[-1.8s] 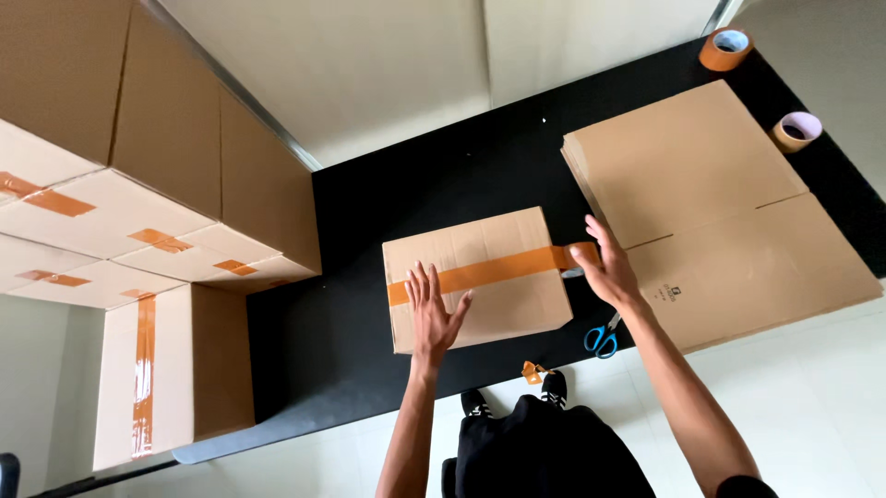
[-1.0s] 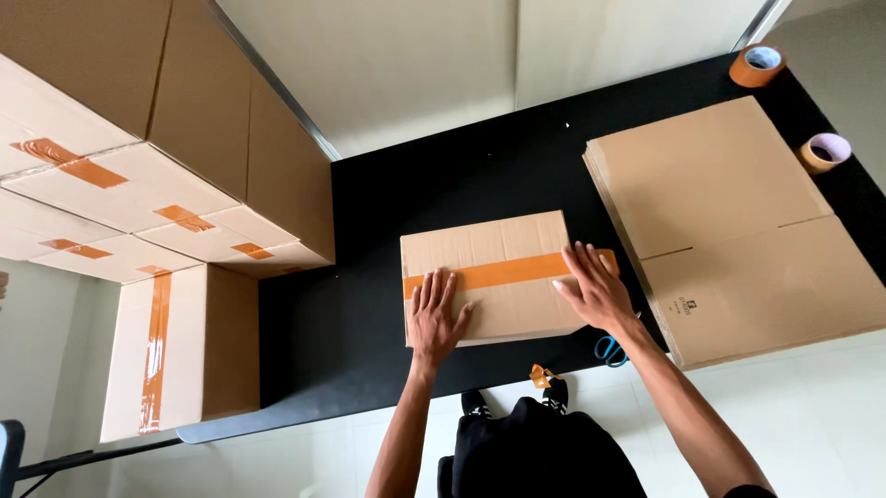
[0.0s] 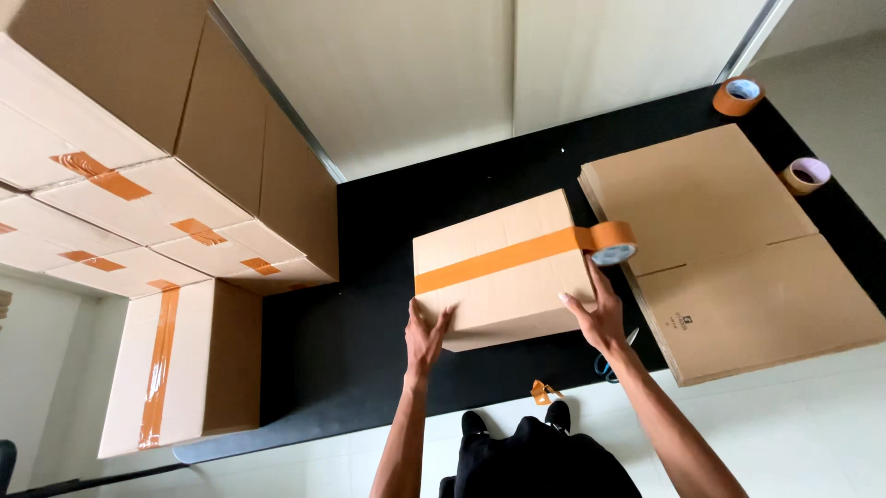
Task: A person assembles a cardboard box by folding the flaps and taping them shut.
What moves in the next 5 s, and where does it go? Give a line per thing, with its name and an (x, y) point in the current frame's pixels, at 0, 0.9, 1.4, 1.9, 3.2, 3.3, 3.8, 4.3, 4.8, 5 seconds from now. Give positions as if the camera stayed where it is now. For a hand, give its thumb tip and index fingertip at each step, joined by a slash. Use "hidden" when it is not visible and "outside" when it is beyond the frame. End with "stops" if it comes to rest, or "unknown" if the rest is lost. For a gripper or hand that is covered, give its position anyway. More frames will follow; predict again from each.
small cardboard box with orange tape: (504, 271) (514, 256) (482, 261) (477, 260) (484, 260) (484, 260) (484, 260) (484, 256) (487, 246) (494, 245)
orange tape roll: (611, 242) (535, 211) (433, 229) (433, 229) (445, 219) (443, 223) (447, 227) (461, 215) (438, 227) (448, 228)
left hand: (455, 304)/(418, 296) (503, 247)/(461, 208) (451, 259)/(429, 221) (437, 264)/(421, 230) (454, 260)/(431, 226) (452, 261)/(433, 230) (455, 267)/(430, 231) (464, 243)/(448, 205) (500, 249)/(464, 250) (508, 248)/(473, 254)
right hand: (562, 294)/(586, 253) (493, 315)/(489, 257) (487, 294)/(479, 264) (468, 262)/(484, 212) (494, 222)/(487, 200) (492, 227)/(482, 205) (495, 255)/(509, 194) (472, 329)/(483, 284) (511, 219)/(500, 205) (514, 215)/(499, 201)

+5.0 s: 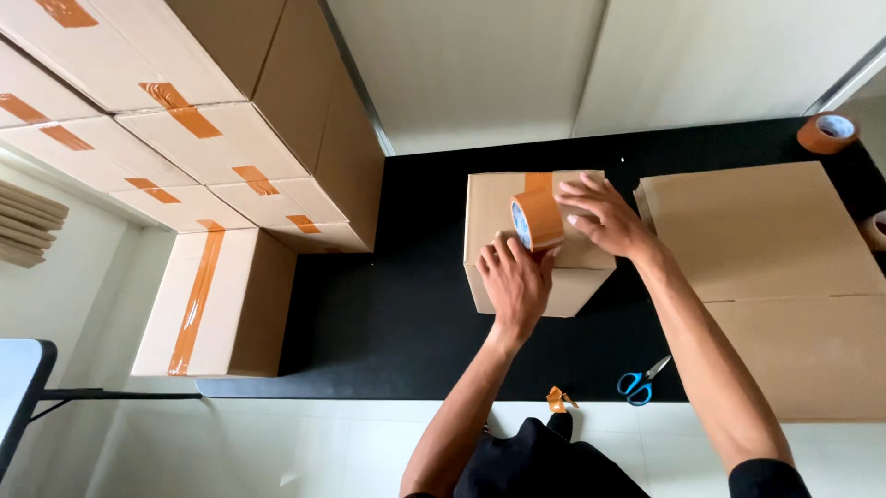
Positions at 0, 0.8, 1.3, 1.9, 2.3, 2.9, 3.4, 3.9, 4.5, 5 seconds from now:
small cardboard box with orange tape: (537, 245) (523, 242) (555, 247) stops
orange tape roll: (536, 220) (596, 204) (575, 194) (566, 200) (602, 193) (582, 201) (697, 201) (880, 222) (822, 204) (668, 195)
blue-handled scissors: (642, 382) (642, 382) (642, 382) (642, 382) (642, 382) (642, 382) (642, 382) (654, 378) (643, 369) (721, 308)
left hand: (558, 250)/(520, 251) (549, 252)/(541, 227) (540, 251)/(536, 210) (532, 258)/(523, 187) (540, 258)/(534, 182) (536, 264)/(532, 186) (577, 264)/(558, 185) (651, 269)/(641, 190) (655, 266)/(640, 187) (602, 252)/(579, 185)
right hand: (568, 219)/(554, 201) (568, 218)/(563, 222) (520, 255)/(558, 219) (555, 261)/(566, 221) (530, 254)/(568, 229) (564, 259)/(572, 232) (656, 317)/(672, 283) (644, 366)/(658, 354) (635, 379)/(653, 377) (717, 332)/(726, 307)

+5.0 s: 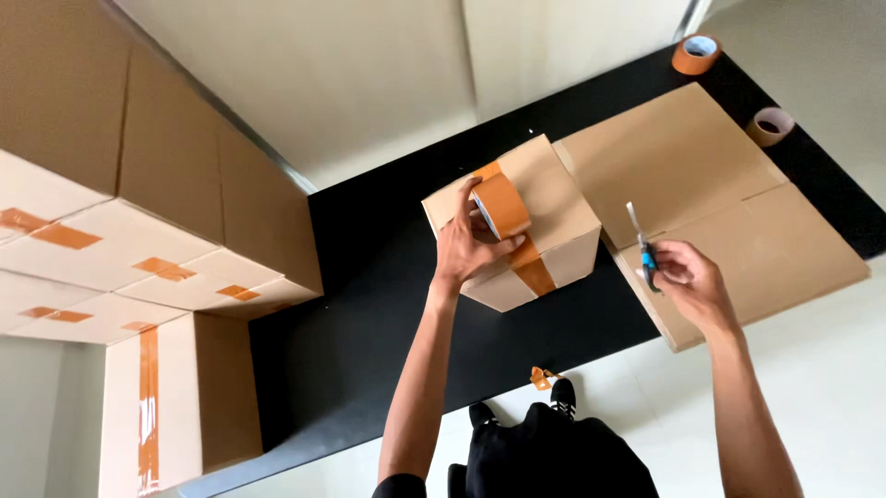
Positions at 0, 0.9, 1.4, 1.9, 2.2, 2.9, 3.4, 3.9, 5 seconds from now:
orange tape roll: (500, 206) (482, 217) (451, 223) (455, 220) (455, 219) (456, 219) (435, 211) (427, 218) (440, 215)
blue-handled scissors: (645, 253) (579, 209) (546, 232) (541, 234) (526, 239) (510, 240) (526, 219) (509, 207) (507, 217)
left hand: (520, 239)/(480, 180) (504, 254)/(461, 190) (473, 260)/(431, 198) (477, 258)/(436, 198) (477, 257)/(437, 196) (477, 255)/(437, 198) (466, 239)/(418, 192) (446, 245)/(403, 183) (463, 246)/(429, 187)
right hand: (650, 275)/(650, 249) (565, 223)/(580, 196) (564, 248)/(542, 220) (550, 255)/(542, 227) (531, 261)/(524, 233) (516, 258)/(505, 236) (534, 229)/(522, 215) (513, 218)/(513, 197) (450, 333)/(459, 261)

